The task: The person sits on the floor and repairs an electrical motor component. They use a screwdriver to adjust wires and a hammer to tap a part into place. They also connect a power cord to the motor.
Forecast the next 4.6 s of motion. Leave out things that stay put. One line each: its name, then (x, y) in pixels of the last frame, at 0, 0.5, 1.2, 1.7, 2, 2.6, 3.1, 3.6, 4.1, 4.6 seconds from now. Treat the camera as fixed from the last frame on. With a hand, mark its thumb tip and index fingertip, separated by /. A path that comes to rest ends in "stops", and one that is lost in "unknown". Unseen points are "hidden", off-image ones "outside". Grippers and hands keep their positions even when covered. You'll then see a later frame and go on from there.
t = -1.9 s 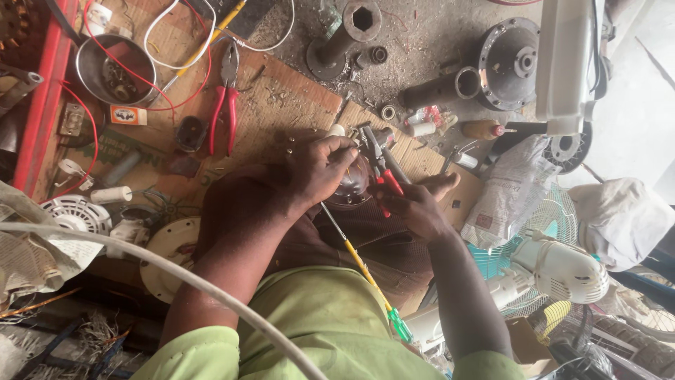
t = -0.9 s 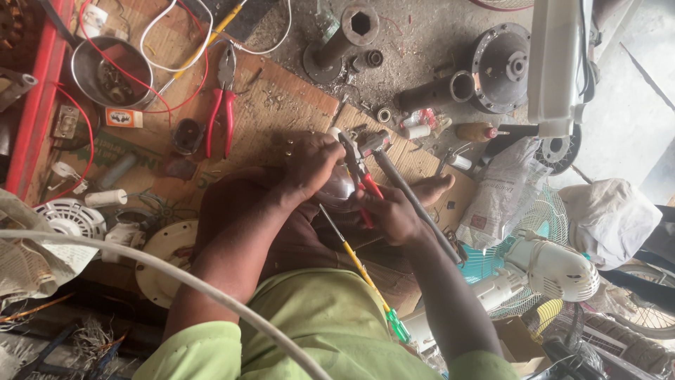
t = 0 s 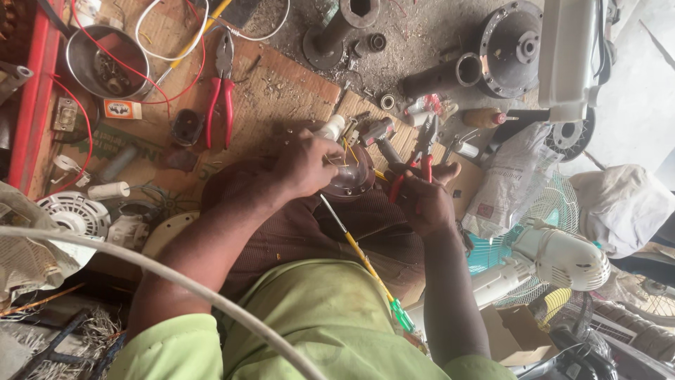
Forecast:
red-handled wire cutters: (420, 158) (413, 160) (423, 143) (421, 148) stops
left hand: (334, 167)/(341, 155) (339, 147)/(341, 142) (334, 146)/(339, 141) (350, 162)/(350, 156) (353, 164)/(353, 160) (353, 165)/(356, 160) (357, 162)/(358, 159) (353, 155)/(347, 149) (352, 151)/(345, 152) (347, 154)/(343, 148)
right hand: (411, 172)/(399, 163) (403, 181)/(395, 174) (383, 156)/(384, 159) (363, 170)/(365, 163) (362, 170)/(363, 164) (362, 169)/(362, 164) (361, 163)/(375, 161) (363, 161)/(371, 156) (359, 163)/(366, 159) (358, 164)/(359, 160)

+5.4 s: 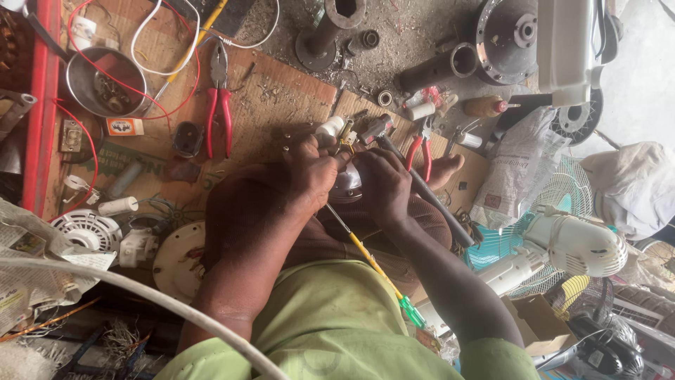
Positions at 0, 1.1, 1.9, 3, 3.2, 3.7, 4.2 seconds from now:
left hand: (347, 154)/(337, 140) (323, 137)/(328, 132) (332, 147)/(336, 137) (343, 156)/(339, 141) (343, 156)/(339, 141) (315, 139)/(316, 132) (321, 152)/(321, 141)

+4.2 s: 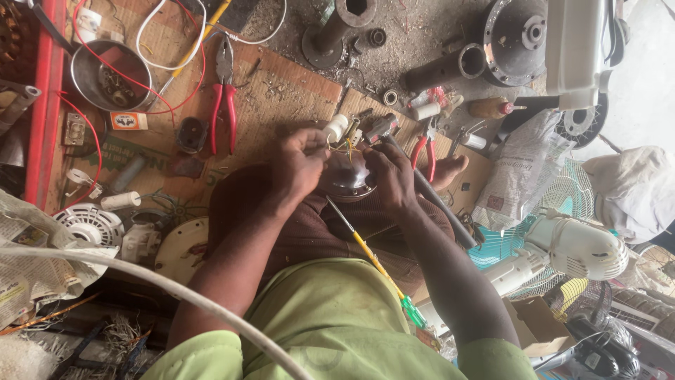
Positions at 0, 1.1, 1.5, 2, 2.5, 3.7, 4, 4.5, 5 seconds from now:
left hand: (325, 151)/(325, 139) (325, 148)/(328, 136) (337, 164)/(340, 156) (352, 164)/(353, 154) (353, 164)/(355, 156) (353, 155)/(343, 142) (351, 154)/(340, 144) (352, 152)/(341, 138) (352, 152)/(341, 136)
right hand: (370, 151)/(365, 151) (387, 131)/(381, 135) (357, 146)/(354, 147) (368, 167)/(369, 160) (363, 170)/(363, 162) (371, 159)/(377, 144) (369, 168)/(372, 157) (370, 162)/(368, 155) (358, 171)/(353, 162)

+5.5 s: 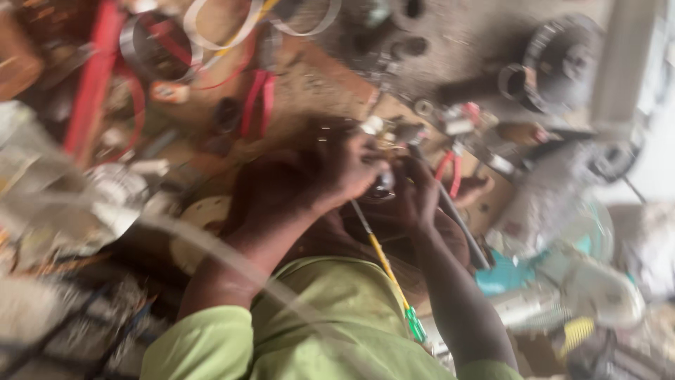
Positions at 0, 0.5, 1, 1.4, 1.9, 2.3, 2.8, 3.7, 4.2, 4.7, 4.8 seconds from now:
dark brown fan motor with white capacitor: (378, 172) (371, 152) (364, 147) (353, 111) (343, 103) stops
red power cord with orange plug: (206, 87) (206, 87) (206, 87) (206, 87) (206, 87) (229, 120) (264, 177) (288, 190) (361, 154) (367, 93) (380, 134)
left hand: (383, 164)/(379, 152) (348, 130)/(333, 119) (333, 127)/(327, 117) (325, 98)/(310, 82) (173, 98)/(179, 109) (207, 163)/(213, 160) (62, 84)/(1, 92) (130, 100)/(127, 106) (301, 157)/(314, 132) outside outside
right hand: (397, 165)/(396, 160) (426, 145)/(415, 162) (399, 153)/(397, 143) (380, 131)/(386, 108) (416, 149)/(419, 140) (277, 136)/(265, 133) (296, 171)/(291, 178) (527, 171)/(532, 140) (543, 218)/(568, 157) (542, 227)/(525, 201) (569, 237)/(555, 210)

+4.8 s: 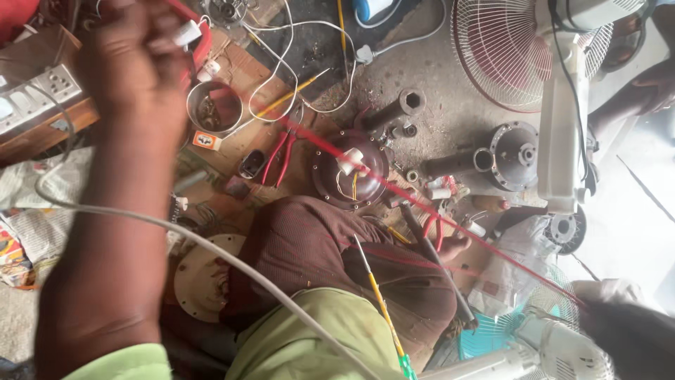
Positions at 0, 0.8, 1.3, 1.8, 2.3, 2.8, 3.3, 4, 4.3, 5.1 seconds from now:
dark brown fan motor with white capacitor: (351, 170) (351, 170) (351, 170) (351, 170) (344, 166) (339, 150) stops
red power cord with orange plug: (390, 188) (310, 320) (320, 259) (292, 275) (293, 282) (295, 283) (298, 280) (297, 262) (317, 180) (305, 211)
left hand: outside/(136, 1) (462, 256)/(465, 234) (160, 214)/(145, 233) (311, 194)/(301, 189) (321, 167)/(313, 171) (337, 188)/(334, 178) (336, 171)/(330, 169) (366, 161)/(361, 141) (236, 87)/(244, 95) (413, 231)/(431, 213)
right hand: (536, 282)/(524, 261) (494, 256)/(499, 241) (503, 329)/(495, 327) (375, 211)/(368, 199) (358, 182)/(353, 179) (349, 191)/(351, 180) (339, 179)/(341, 170) (343, 197)/(330, 175) (391, 235)/(390, 239) (426, 216)/(418, 208)

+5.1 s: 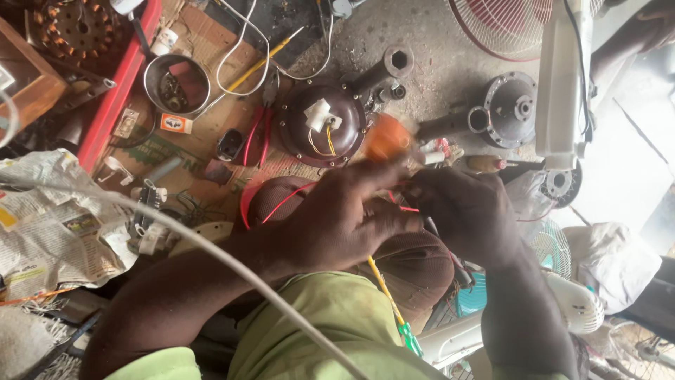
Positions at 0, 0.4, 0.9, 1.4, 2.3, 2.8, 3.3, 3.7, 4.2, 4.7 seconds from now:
red power cord with orange plug: (290, 195) (354, 177) (338, 202) (336, 202) (281, 217) (298, 213) (256, 166) (231, 159) (224, 154) (270, 193)
left hand: (407, 210)/(425, 189) (231, 132)/(240, 129) (64, 149)/(73, 149) (126, 200)/(124, 201) (91, 207)/(95, 204) (277, 166)/(278, 165) (57, 85)/(47, 80) outside outside (235, 157)/(244, 158)
right hand: (421, 191)/(411, 182) (502, 257)/(489, 247) (557, 277)/(548, 269) (565, 221)/(560, 214) (405, 186)/(399, 188) (318, 208)/(316, 204) (358, 183)/(351, 180) (383, 185)/(378, 179) (389, 184)/(382, 178) (376, 189)/(370, 182)

